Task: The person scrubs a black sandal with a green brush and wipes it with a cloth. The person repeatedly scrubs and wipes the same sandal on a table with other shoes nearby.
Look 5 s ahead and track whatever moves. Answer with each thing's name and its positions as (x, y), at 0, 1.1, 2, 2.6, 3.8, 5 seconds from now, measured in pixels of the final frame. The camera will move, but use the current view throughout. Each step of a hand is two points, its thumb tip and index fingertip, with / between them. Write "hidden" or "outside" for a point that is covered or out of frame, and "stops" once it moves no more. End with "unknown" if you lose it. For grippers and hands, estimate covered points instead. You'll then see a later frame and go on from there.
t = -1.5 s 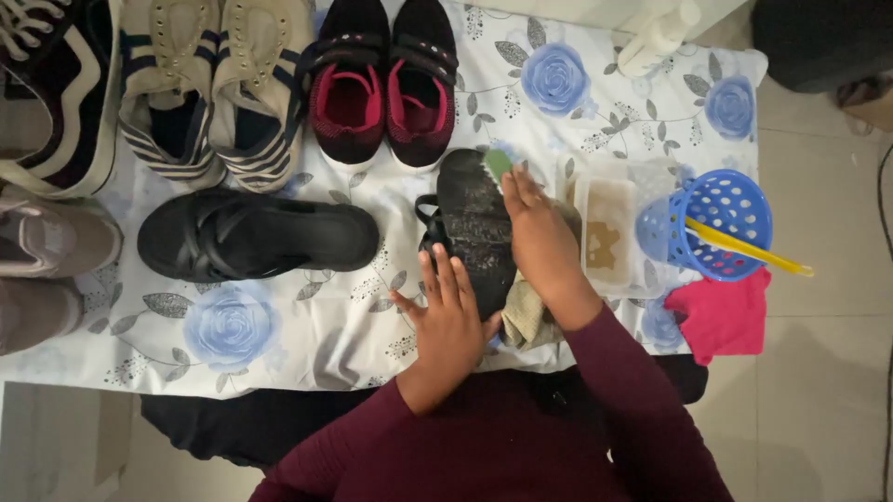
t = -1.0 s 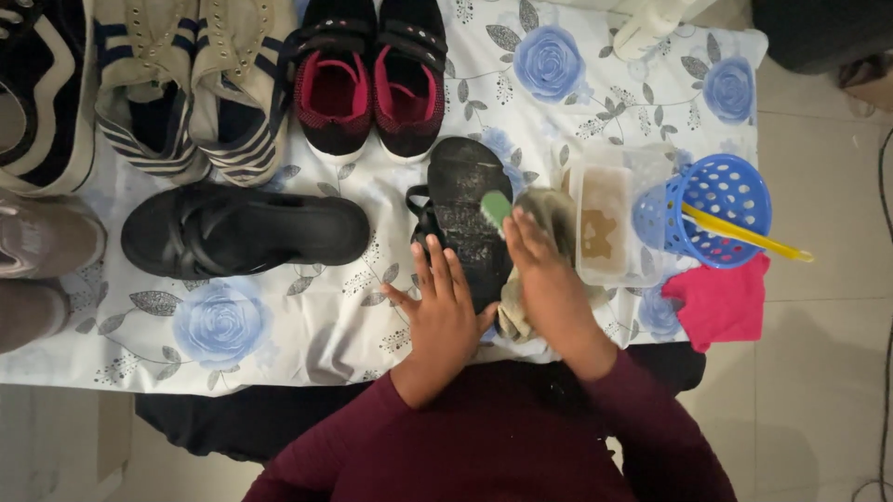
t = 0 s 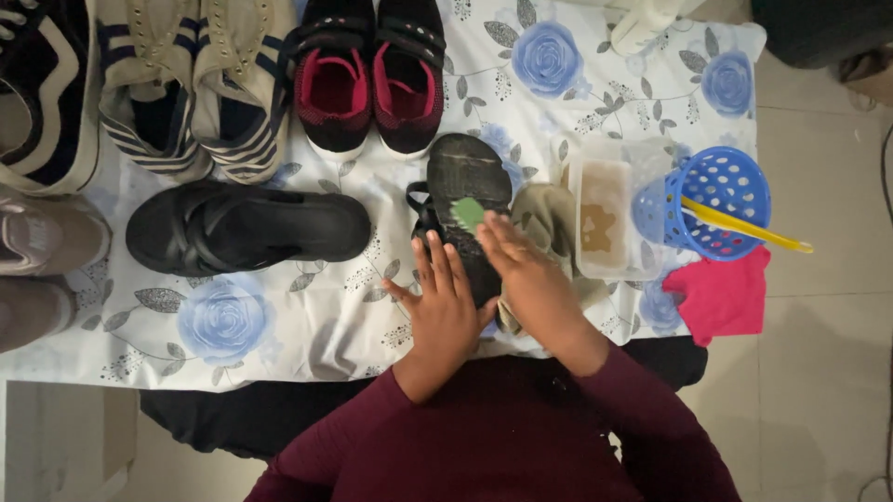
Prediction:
green scrub brush: (479, 223) (477, 245) (599, 261) (620, 261) (629, 259) (629, 259)
beige cloth: (544, 237) (544, 237) (544, 237) (544, 237) (648, 288) (511, 231)
left hand: (499, 295)/(448, 244) (497, 294)/(439, 253) (489, 300)/(462, 248) (525, 329)/(568, 283) (539, 357)/(553, 336) (517, 303)/(463, 247)
right hand: (510, 264)/(480, 230) (510, 278)/(482, 250) (632, 298)/(609, 261) (665, 281)/(653, 246) (569, 262)/(574, 231) (508, 204)/(502, 198)

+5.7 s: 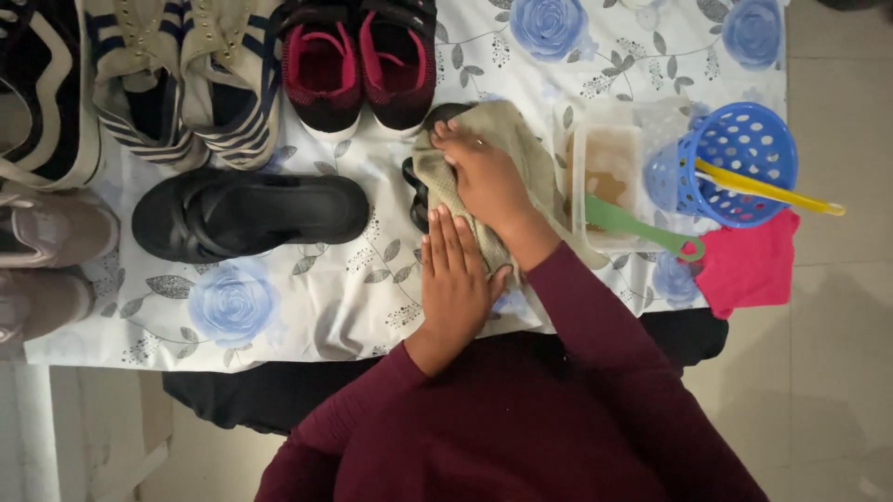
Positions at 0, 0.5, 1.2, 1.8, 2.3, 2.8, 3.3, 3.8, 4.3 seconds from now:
beige cloth: (488, 188) (506, 197) (491, 214) (468, 174) (470, 185) (479, 175) (474, 186) (482, 190) (482, 199)
left hand: (513, 263)/(459, 218) (510, 273)/(463, 236) (514, 270)/(468, 226) (521, 280)/(462, 200) (510, 269)/(458, 201) (506, 270)/(459, 200) (506, 271)/(457, 199) (505, 273)/(461, 200) (505, 269)/(475, 208)
right hand: (445, 155)/(430, 143) (474, 210)/(468, 222) (493, 157)/(501, 157) (488, 98)/(474, 92) (453, 123)/(468, 116) (490, 92)/(505, 87) (444, 126)/(450, 119) (492, 132)/(493, 128) (451, 151)/(467, 129)

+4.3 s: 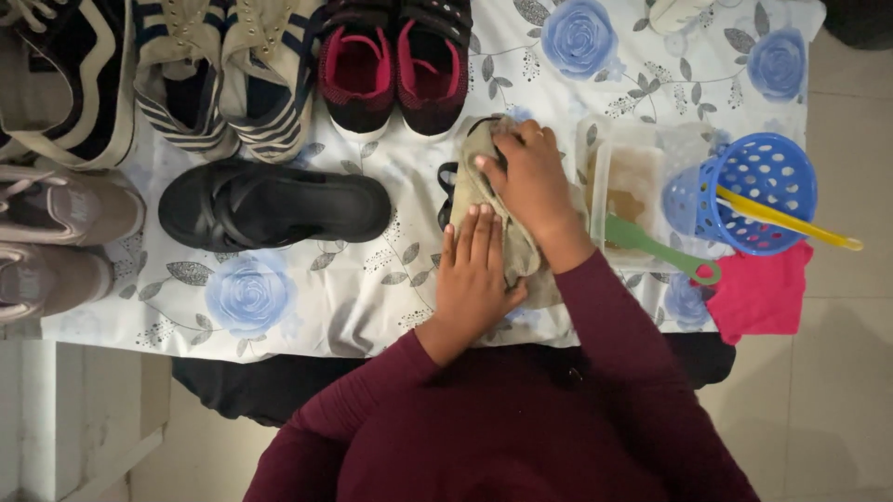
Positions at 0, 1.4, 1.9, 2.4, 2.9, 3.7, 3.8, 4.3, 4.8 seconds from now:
green scrub brush: (659, 250) (659, 250) (659, 250) (659, 250) (659, 250) (659, 250) (659, 250) (644, 243) (676, 260)
beige cloth: (502, 209) (521, 203) (529, 231) (527, 212) (567, 236) (622, 237) (656, 260) stops
left hand: (520, 280)/(497, 217) (520, 281)/(489, 209) (521, 280)/(493, 209) (524, 282)/(489, 208) (525, 284)/(486, 217) (552, 289)/(546, 246) (561, 285)/(561, 247) (582, 282)/(568, 227) (638, 299)/(631, 212)
right hand: (476, 160)/(494, 139) (524, 158)/(524, 149) (549, 187)/(546, 173) (506, 164)/(479, 158) (511, 246)/(498, 230) (559, 258)/(554, 247) (572, 260)/(565, 236) (662, 268)/(649, 250) (680, 292)/(683, 265)

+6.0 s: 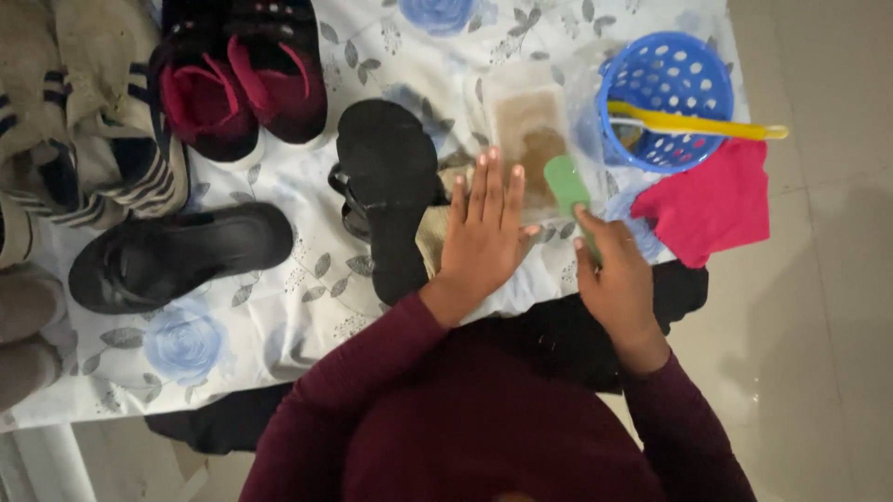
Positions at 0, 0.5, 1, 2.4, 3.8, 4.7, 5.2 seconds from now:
green scrub brush: (579, 212) (587, 207) (572, 209) (585, 207) (384, 128) (385, 115) (387, 126)
left hand: (544, 224)/(518, 167) (544, 224)/(512, 163) (541, 225)/(509, 164) (494, 273)/(461, 190) (467, 274)/(446, 204) (467, 273)/(448, 198) (459, 265)/(396, 183)
right hand: (579, 241)/(580, 208) (583, 240)/(590, 204) (571, 240)/(576, 205) (607, 249)/(594, 194) (415, 170)/(379, 121) (427, 162)/(384, 110) (444, 175)/(387, 126)

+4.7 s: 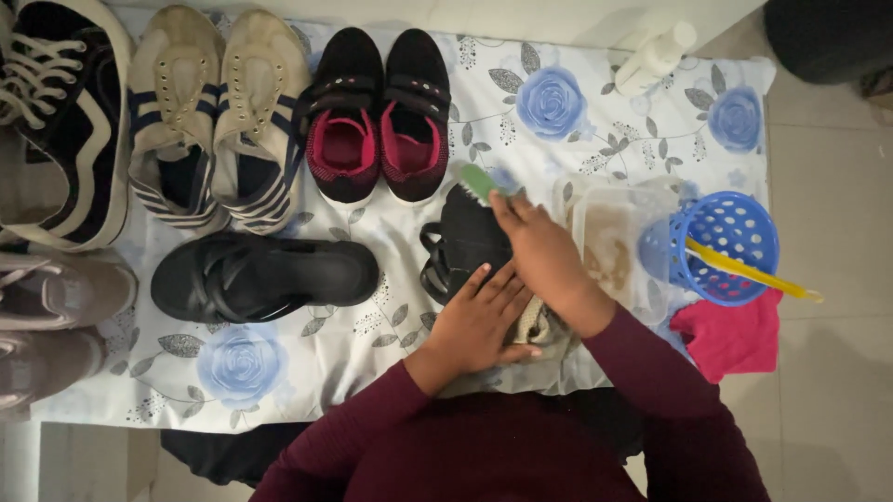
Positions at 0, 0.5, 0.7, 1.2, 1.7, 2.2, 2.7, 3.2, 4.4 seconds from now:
green scrub brush: (493, 197) (495, 208) (489, 203) (528, 223) (517, 205) (487, 194) (483, 185) (485, 196) (492, 203)
left hand: (538, 354)/(534, 282) (533, 345)/(497, 261) (533, 353)/(500, 263) stops
right hand: (518, 246)/(494, 194) (534, 261)/(498, 209) (520, 253)/(486, 202) (557, 269)/(532, 224) (551, 238)/(523, 209) (538, 207)/(482, 191) (531, 193)/(480, 185) (544, 224)/(487, 197) (552, 242)/(494, 202)

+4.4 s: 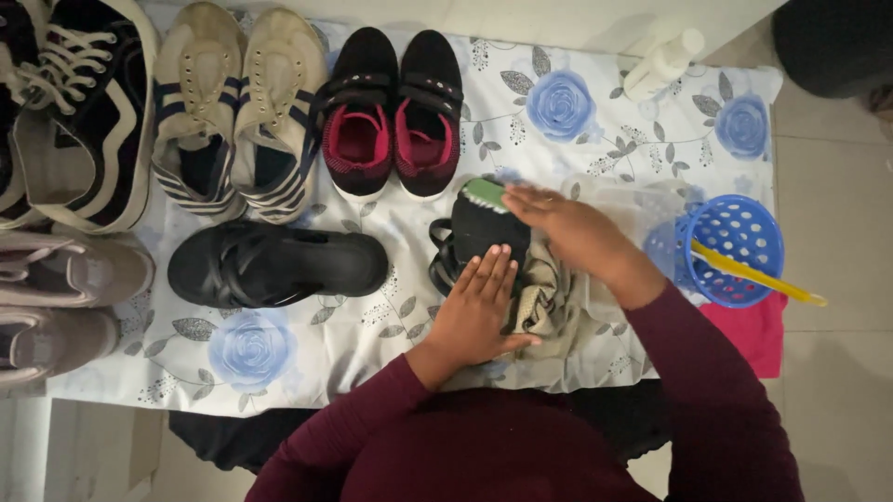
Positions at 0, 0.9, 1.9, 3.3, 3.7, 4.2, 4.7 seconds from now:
green scrub brush: (502, 199) (515, 195) (508, 190) (536, 206) (532, 204) (518, 207) (503, 200)
right hand: (559, 239)/(504, 198) (555, 241)/(519, 193) (535, 234)/(512, 192) (563, 256)/(543, 209) (558, 247)/(536, 204) (541, 252)/(522, 208) (557, 231)/(505, 202)

